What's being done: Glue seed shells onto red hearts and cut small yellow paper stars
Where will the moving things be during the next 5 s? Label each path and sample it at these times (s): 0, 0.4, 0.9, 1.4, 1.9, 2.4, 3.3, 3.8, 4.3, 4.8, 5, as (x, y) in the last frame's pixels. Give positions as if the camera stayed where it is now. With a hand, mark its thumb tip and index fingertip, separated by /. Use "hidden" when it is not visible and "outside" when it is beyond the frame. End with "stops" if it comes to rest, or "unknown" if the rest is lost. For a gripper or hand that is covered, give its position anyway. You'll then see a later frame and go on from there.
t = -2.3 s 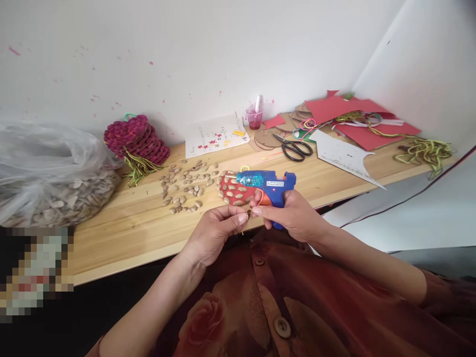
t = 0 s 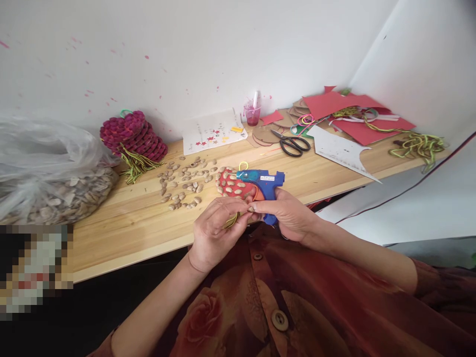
blue hot glue gun: (264, 181) (267, 180) (266, 182) (265, 183) (275, 186) (278, 202) stops
small seed shell: (251, 208) (251, 209) (251, 209) (249, 209) (228, 201) stops
left hand: (246, 215)/(249, 210) (244, 216)/(247, 211) (246, 217)/(249, 210) (244, 219)/(246, 210) (224, 207)/(223, 202) (220, 211)/(219, 204) (222, 211)/(221, 205) (222, 212)/(223, 206) (222, 209)/(220, 209) (220, 206)/(217, 202) (223, 210)/(219, 199)
right hand: (248, 208)/(248, 199) (249, 206)/(252, 200) (248, 208)/(252, 202) (247, 210)/(248, 203) (263, 196)/(261, 212) (269, 212)/(270, 234) (268, 214)/(268, 230) (268, 214)/(270, 231) (268, 213)/(269, 229) (266, 210)/(269, 228) (266, 208)/(268, 228)

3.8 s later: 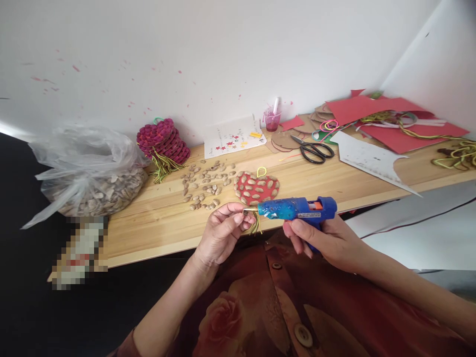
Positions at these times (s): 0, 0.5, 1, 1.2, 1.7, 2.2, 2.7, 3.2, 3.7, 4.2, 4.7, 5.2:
blue hot glue gun: (300, 210) (301, 211) (298, 209) (298, 208) (296, 205) (295, 205) stops
left hand: (242, 215)/(243, 209) (243, 213)/(240, 213) (240, 210)/(237, 205) stops
right hand: (290, 221)/(290, 239) (289, 221)/(290, 238) (288, 217)/(289, 237) (288, 216)/(289, 236) (286, 213)/(287, 231) (286, 213)/(287, 232) (282, 213)/(284, 232) stops

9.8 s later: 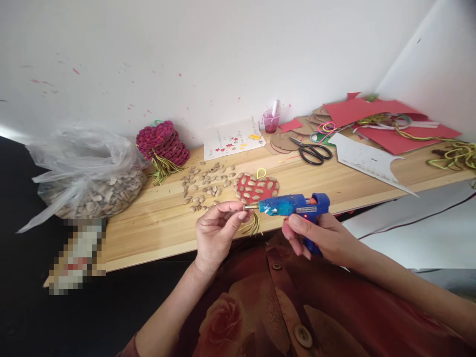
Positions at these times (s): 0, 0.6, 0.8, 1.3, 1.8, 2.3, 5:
blue hot glue gun: (300, 207) (299, 207) (299, 207) (301, 208) (300, 207) (301, 206) (303, 171)
right hand: (287, 216)/(291, 239) (287, 215)/(291, 238) (287, 215)/(291, 237) (288, 216)/(290, 238) (288, 217)/(291, 238) (289, 214)/(292, 236) (296, 171)/(290, 182)

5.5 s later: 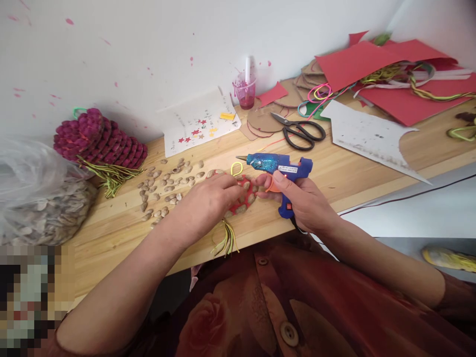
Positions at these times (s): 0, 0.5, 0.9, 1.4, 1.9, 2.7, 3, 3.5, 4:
left hand: (242, 198)/(248, 197) (228, 202)/(236, 200) (233, 201)/(237, 202) stops
right hand: (275, 173)/(267, 187) (273, 173)/(268, 187) (273, 173)/(267, 188) (272, 175)/(266, 188) (272, 175)/(265, 188) (267, 177)/(265, 184) (269, 176)/(263, 185) (286, 166)/(272, 182) (291, 164)/(273, 180)

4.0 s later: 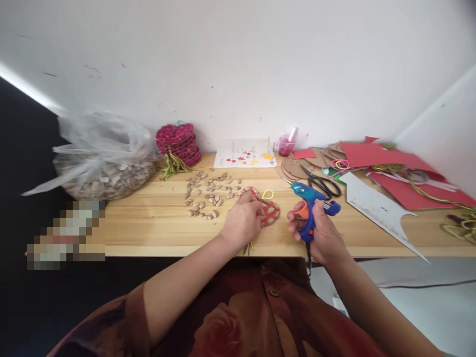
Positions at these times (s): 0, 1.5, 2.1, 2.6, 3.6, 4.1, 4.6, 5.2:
left hand: (258, 216)/(262, 219) (260, 218)/(263, 218) (260, 217)/(263, 218) (262, 218)/(263, 217) (251, 214)/(263, 212) (245, 228)/(263, 216) (250, 230)/(265, 219) (220, 219)/(241, 206)
right hand: (318, 199)/(299, 208) (307, 201)/(297, 209) (308, 202)/(298, 211) (303, 204)/(296, 211) (298, 206)/(297, 211) stops

